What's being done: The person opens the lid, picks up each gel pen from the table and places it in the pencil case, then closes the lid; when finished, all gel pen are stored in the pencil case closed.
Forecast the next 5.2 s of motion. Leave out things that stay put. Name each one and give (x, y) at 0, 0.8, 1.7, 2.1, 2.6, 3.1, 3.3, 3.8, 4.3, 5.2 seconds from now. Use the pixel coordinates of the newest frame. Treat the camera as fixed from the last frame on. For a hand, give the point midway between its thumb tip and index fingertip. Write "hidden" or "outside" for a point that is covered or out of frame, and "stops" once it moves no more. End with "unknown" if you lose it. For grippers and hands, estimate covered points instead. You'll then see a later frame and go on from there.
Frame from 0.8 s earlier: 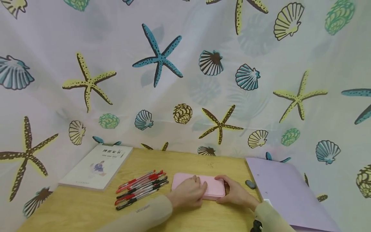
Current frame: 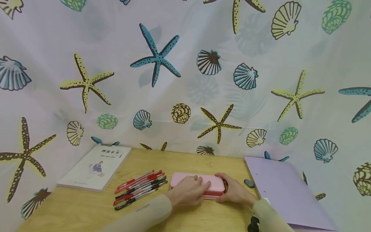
left hand: (195, 182) (183, 179) (179, 166) (179, 166) (178, 163) (174, 151) (171, 149) (169, 150) (168, 153) (168, 154)

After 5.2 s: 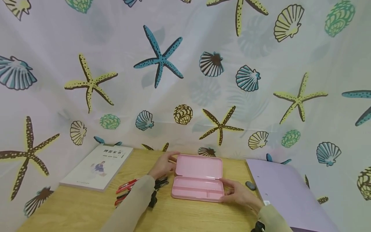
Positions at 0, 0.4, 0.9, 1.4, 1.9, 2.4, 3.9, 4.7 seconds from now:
black gel pen: (143, 195) (143, 195) (143, 195) (143, 195) (138, 199) (141, 201) (172, 172) (199, 180)
left hand: (170, 155) (164, 155) (155, 166) (146, 181) (142, 188) (144, 190) (170, 166) (178, 173)

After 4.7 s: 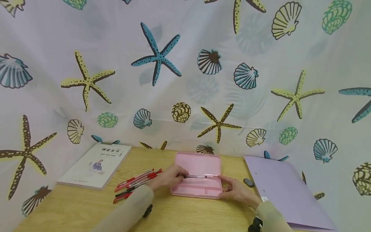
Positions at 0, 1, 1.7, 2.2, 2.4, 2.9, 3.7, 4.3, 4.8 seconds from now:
black gel pen: (198, 177) (193, 186) stops
black gel pen: (145, 189) (145, 189) (145, 189) (145, 189) (145, 189) (146, 189) (151, 187) (162, 178) (175, 176)
left hand: (176, 171) (178, 177) (171, 170) (158, 173) (156, 174) (156, 176) (159, 176) (170, 170) (181, 168)

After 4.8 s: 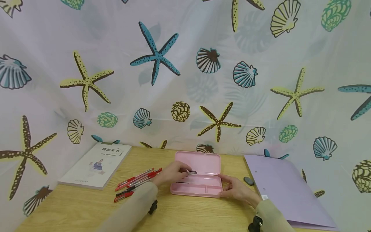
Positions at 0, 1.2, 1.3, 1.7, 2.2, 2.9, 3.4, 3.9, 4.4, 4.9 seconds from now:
black gel pen: (175, 175) (194, 179) (195, 180) (197, 182) stops
left hand: (180, 167) (196, 174) (196, 174) (198, 175) (198, 175) (199, 175) (198, 174) (190, 169) (170, 166) (152, 169)

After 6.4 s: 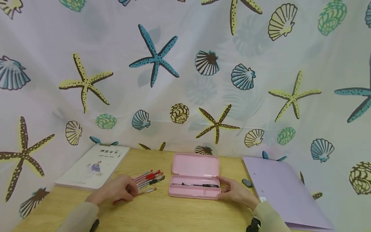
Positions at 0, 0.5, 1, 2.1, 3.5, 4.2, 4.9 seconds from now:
red gel pen: (134, 195) (141, 191) (157, 178) (183, 174) (190, 183) stops
left hand: (132, 189) (138, 184) (153, 171) (172, 168) (176, 174) stops

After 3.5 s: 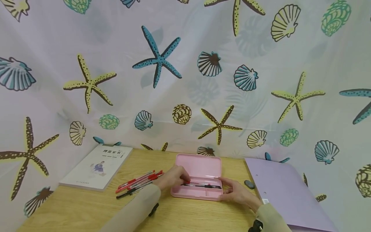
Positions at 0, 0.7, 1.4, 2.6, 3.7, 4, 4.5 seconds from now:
left hand: (178, 175) (176, 175) (176, 175) (159, 168) (155, 176) (157, 178) (158, 178)

